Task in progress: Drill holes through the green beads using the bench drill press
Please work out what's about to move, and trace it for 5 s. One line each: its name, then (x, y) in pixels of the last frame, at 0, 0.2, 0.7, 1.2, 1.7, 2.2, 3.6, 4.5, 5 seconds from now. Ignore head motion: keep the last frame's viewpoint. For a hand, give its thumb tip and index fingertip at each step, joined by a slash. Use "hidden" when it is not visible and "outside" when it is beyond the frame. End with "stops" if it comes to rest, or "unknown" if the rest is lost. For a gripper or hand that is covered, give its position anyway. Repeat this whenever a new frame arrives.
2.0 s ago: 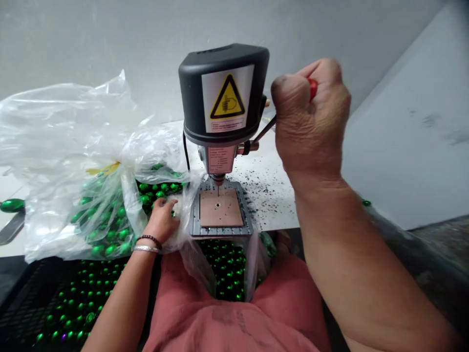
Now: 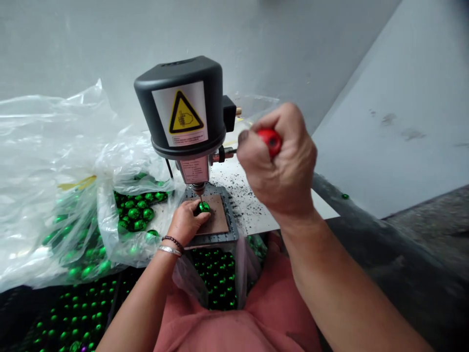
drill press feed lever with red knob: (268, 142) (266, 173) (260, 191) (268, 142) (262, 100) (265, 107) (266, 116) (269, 148) (261, 188)
shiny green bead: hidden hidden hidden hidden hidden (158, 212) (193, 208) (203, 208) (203, 208)
left hand: (207, 213)/(206, 205) (208, 213)/(207, 207) (208, 213)/(206, 206) (206, 212)/(204, 212) (169, 214)/(169, 207) (161, 215)/(157, 204) (199, 209)/(195, 207) (207, 213)/(203, 202) (207, 213)/(204, 202)
right hand: (245, 132)/(255, 143) (247, 162)/(252, 170) (245, 183)/(247, 183) (248, 138)/(250, 148) (242, 89)/(249, 111) (242, 89)/(250, 113) (245, 101)/(254, 120) (247, 133)/(257, 146) (244, 178)/(249, 181)

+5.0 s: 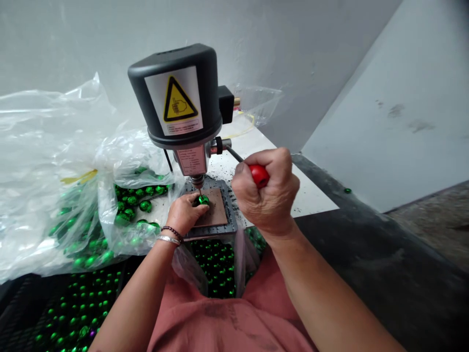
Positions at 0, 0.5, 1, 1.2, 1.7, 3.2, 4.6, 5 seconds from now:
drill press feed lever with red knob: (257, 176) (253, 189) (260, 89) (262, 91) (263, 95) (261, 168) (266, 100) (268, 108)
shiny green bead: (203, 200) (203, 201) (199, 216) (210, 261) hidden hidden hidden hidden
shiny green bead: hidden hidden hidden hidden (185, 207) (204, 201) (199, 214) (211, 247)
left hand: (207, 205)/(204, 195) (207, 205)/(204, 196) (205, 222)/(204, 218) (204, 224)/(203, 219) (184, 207)/(186, 200) (209, 207)/(208, 197) (205, 225)/(202, 208) (211, 256)/(211, 229)
right hand: (241, 167)/(245, 169) (239, 184)/(242, 182) (243, 73)/(248, 99) (242, 76)/(249, 101) (241, 82)/(250, 102) (244, 155)/(247, 162) (247, 85)/(250, 109) (246, 94)/(248, 114)

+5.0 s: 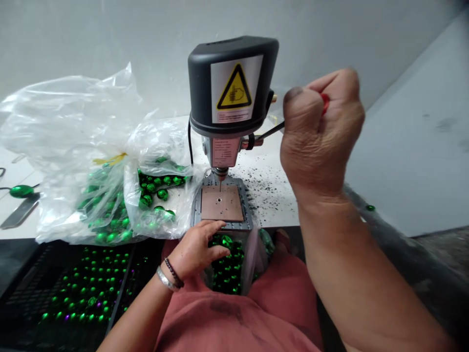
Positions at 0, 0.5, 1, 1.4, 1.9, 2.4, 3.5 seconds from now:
drill press feed lever with red knob: (323, 103) (321, 111) (312, 114) (301, 119) (299, 123) (292, 135) (277, 193)
shiny green bead: hidden hidden (201, 193) (214, 194) (215, 197) (221, 196) (219, 196)
left hand: (227, 249)/(227, 223) (170, 193)/(169, 187) (203, 192)/(202, 190) (221, 199)/(216, 189) (219, 202)/(218, 192) (225, 202)/(223, 191) (225, 202)/(223, 198)
right hand: (302, 86)/(297, 108) (298, 93)/(296, 110) (297, 95)/(296, 113) (306, 100)/(297, 118) (303, 104)/(301, 121) (295, 116)/(297, 130) (270, 181)/(275, 179)

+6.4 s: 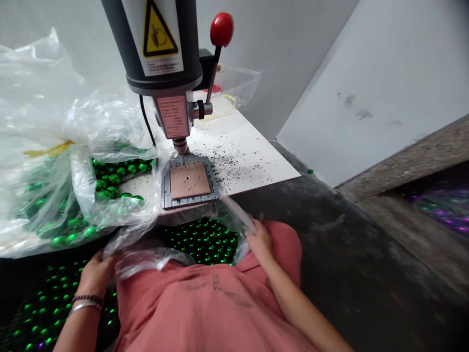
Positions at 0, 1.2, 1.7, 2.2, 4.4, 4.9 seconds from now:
open clear plastic bag of green beads: (192, 240) (183, 248) (188, 244) (186, 248) (185, 249) (188, 246)
left hand: (122, 249)/(118, 249) (151, 299)/(161, 274) (184, 259)/(181, 254) (177, 249)/(178, 253) (208, 266)/(208, 272) (198, 259)/(196, 251)
right hand: (246, 225)/(249, 223) (214, 256)/(217, 250) unknown

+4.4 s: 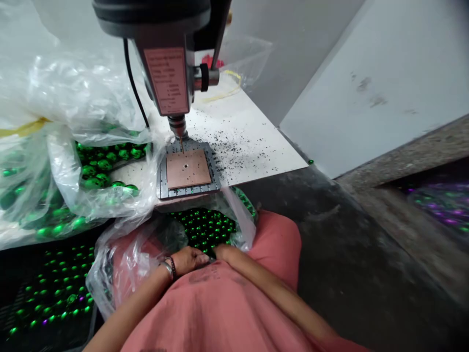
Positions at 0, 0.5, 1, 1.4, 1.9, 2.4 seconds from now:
left hand: (206, 256)/(206, 262) (196, 248)/(194, 240) (179, 264)/(184, 272) (154, 280)/(159, 273) unknown

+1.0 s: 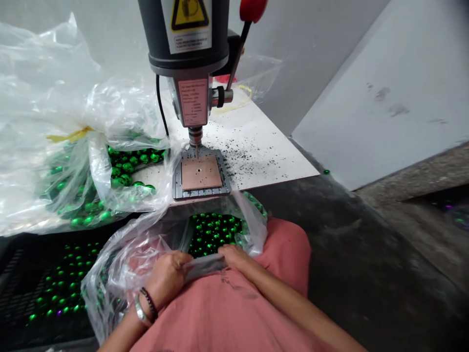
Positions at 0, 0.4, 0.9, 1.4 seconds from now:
left hand: (190, 261)/(194, 269) (167, 272)/(170, 267) unknown
right hand: (217, 254)/(219, 247) (216, 261)/(217, 252) (215, 267)/(215, 258) (209, 267)/(208, 259)

